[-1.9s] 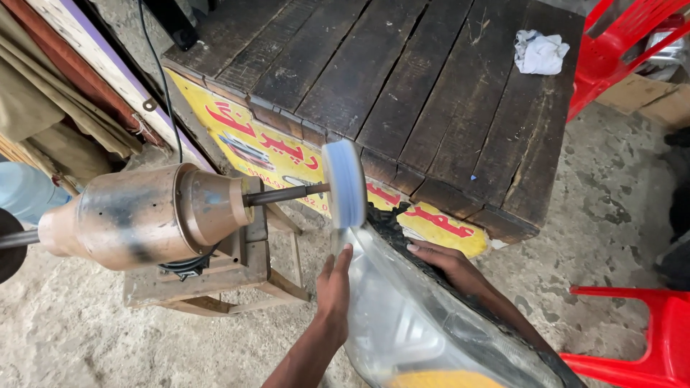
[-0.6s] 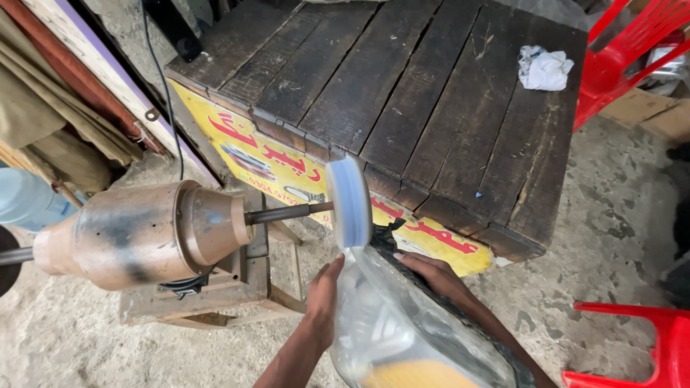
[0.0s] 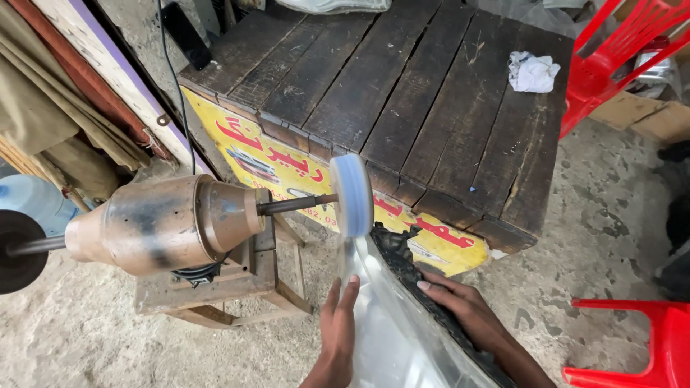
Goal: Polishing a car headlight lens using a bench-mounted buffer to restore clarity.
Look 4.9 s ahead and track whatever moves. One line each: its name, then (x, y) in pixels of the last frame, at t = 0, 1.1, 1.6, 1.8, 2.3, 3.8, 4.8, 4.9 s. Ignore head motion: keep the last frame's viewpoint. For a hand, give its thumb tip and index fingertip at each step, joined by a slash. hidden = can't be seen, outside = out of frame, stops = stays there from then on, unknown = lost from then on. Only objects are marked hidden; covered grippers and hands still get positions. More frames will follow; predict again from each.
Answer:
car headlight with clear lens and black housing: (410, 345) (412, 317) (412, 332) (413, 328) (413, 328) (418, 317) (422, 368) (424, 374)
left hand: (353, 278)/(336, 279) (346, 245)/(342, 252) (354, 265)/(339, 271) (351, 258)/(346, 264) (351, 256)/(342, 264) (349, 254)/(342, 262) (389, 334)/(360, 314) (393, 340)/(361, 319)
right hand: (422, 284)/(418, 269) (402, 245)/(398, 243) (416, 266)/(412, 254) (411, 258)/(410, 251) (411, 257)/(410, 250) (409, 252)/(405, 247) (470, 352)/(454, 326) (473, 354)/(461, 334)

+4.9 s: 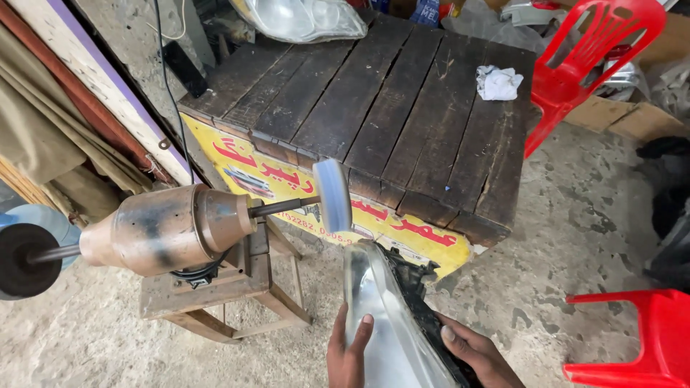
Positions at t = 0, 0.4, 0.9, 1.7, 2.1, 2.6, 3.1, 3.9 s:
car headlight with clear lens and black housing: (399, 345) (407, 358) (412, 351) (485, 363) (491, 361) (503, 358) (490, 355) (484, 348)
left hand: (369, 315)/(344, 303) (379, 335)/(356, 320) (383, 324)/(354, 309) (432, 268)/(436, 256) (389, 252)/(394, 268) (397, 256)/(401, 247) (388, 259)/(389, 249) (435, 289)/(433, 284)
right hand: (438, 321)/(434, 311) (435, 350)/(449, 331) (444, 355)/(459, 335) outside/(512, 342) outside/(555, 349) outside/(567, 348) (560, 384)/(539, 331) (523, 338)/(504, 322)

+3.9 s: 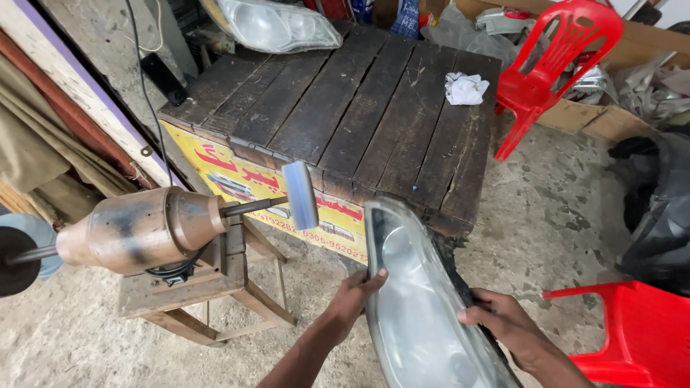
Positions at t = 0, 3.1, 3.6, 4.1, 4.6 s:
car headlight with clear lens and black housing: (429, 323) (330, 315) (336, 294) (335, 289) (339, 315)
left hand: (383, 270)/(387, 269) (311, 265)/(299, 272) (307, 242)/(296, 255) (290, 233)/(299, 247) (298, 289)/(298, 283)

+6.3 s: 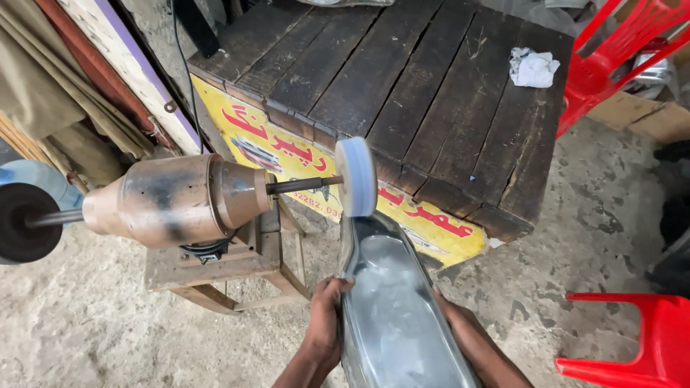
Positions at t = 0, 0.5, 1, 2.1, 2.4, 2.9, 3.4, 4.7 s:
car headlight with clear lens and black housing: (399, 323) (382, 322) (390, 317) (388, 310) (414, 311) (383, 308) (393, 309) (405, 301)
left hand: (349, 283)/(350, 279) (327, 287)/(329, 291) (337, 277)/(354, 267) (329, 268)/(346, 266) (361, 260)/(376, 260) (323, 261)/(341, 259) (343, 263)/(354, 264) (352, 252)/(363, 254)
right hand: (435, 285)/(420, 294) (415, 278)/(394, 283) (421, 272)/(405, 282) (411, 259)/(392, 273) (444, 260)/(425, 287) (405, 253)/(386, 260) (420, 256)/(398, 278) (431, 248)/(409, 256)

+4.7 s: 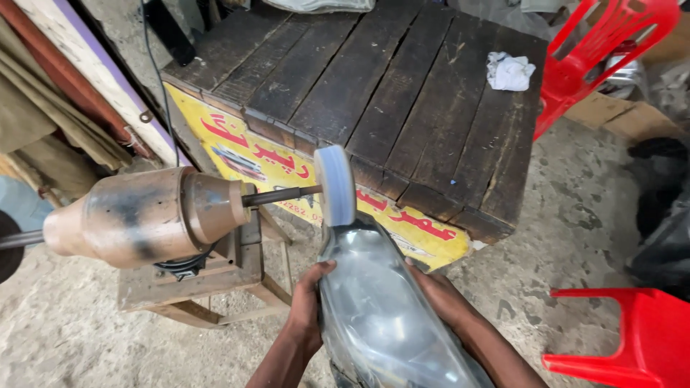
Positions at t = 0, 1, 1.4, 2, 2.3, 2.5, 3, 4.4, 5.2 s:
car headlight with clear lens and black housing: (386, 313) (402, 308) (360, 310) (386, 302) (356, 302) (369, 300) (366, 303) (394, 304) (381, 301)
left hand: (331, 265)/(342, 266) (349, 255)/(357, 257) (301, 267)/(319, 265) (330, 254)/(343, 254) (293, 264)/(304, 265) (307, 257)/(319, 262) (310, 257)/(327, 258) (335, 251)/(345, 256) (321, 253)/(337, 257)
right hand: (410, 258)/(390, 265) (425, 250)/(407, 270) (372, 245)/(365, 278) (401, 242)/(391, 265) (360, 239)/(356, 275) (376, 238)/(376, 258) (380, 242)/(369, 269) (409, 242)/(400, 262) (391, 241)/(388, 259)

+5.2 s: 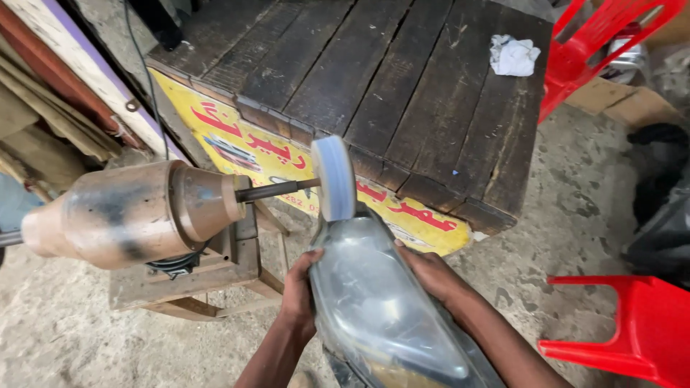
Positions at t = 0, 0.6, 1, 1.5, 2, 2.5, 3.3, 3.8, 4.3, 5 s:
car headlight with clear lens and black housing: (383, 302) (351, 303) (398, 296) (357, 325) (393, 328) (411, 330) (476, 335) (460, 339) (426, 328) (395, 352)
left hand: (320, 252)/(336, 255) (288, 258)/(296, 262) (336, 245)/(349, 247) (305, 299)/(318, 293) (377, 305)/(387, 294) (431, 310)/(420, 261) (446, 310)/(465, 262) (392, 290)/(384, 296) (381, 272)/(401, 272) (365, 305)/(355, 305)
right hand: (394, 239)/(390, 257) (361, 235)/(355, 258) (414, 234)/(405, 259) (383, 273)/(382, 303) (440, 317)/(433, 339) (507, 305)/(512, 293) (477, 361)/(498, 306) (470, 336)/(486, 336) (469, 349)/(472, 364) (430, 285)/(420, 290)

